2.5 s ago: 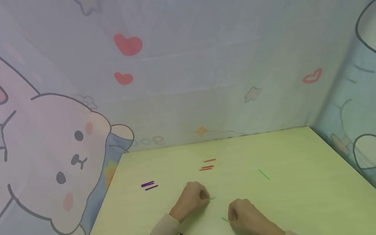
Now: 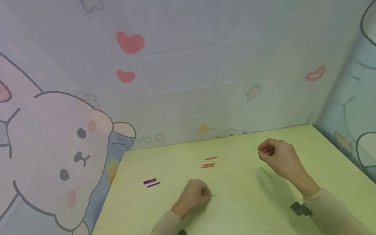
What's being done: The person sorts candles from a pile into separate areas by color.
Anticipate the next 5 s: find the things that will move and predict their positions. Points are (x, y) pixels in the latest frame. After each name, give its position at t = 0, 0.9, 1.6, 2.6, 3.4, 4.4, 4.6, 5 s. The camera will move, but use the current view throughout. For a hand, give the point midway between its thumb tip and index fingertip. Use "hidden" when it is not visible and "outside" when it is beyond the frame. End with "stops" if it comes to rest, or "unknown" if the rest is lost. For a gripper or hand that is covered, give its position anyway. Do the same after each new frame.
green candle: (257, 149) (271, 140) (278, 138) (283, 141) (282, 147) (277, 158) (277, 159) (275, 162)
right hand: (253, 151) (266, 143) (272, 141) (277, 142) (276, 148) (273, 157) (272, 158) (271, 160)

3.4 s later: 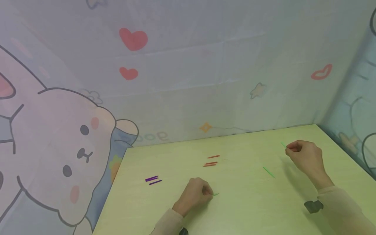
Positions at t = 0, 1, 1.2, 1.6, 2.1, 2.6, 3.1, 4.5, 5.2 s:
green candle: (286, 147) (280, 158) (280, 159) (278, 161) (277, 162) (278, 164) stops
right hand: (279, 148) (276, 157) (276, 158) (274, 160) (273, 161) (273, 161) (271, 158) (234, 207) outside

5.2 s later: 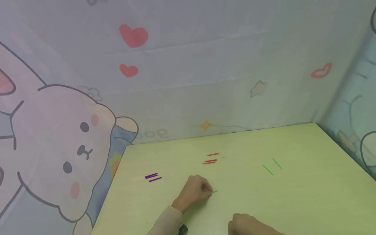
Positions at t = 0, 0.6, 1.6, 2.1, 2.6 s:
green candle: (213, 192) (212, 190) (227, 160) (234, 152) (242, 146)
left hand: (207, 187) (207, 184) (222, 157) (228, 150) (236, 145)

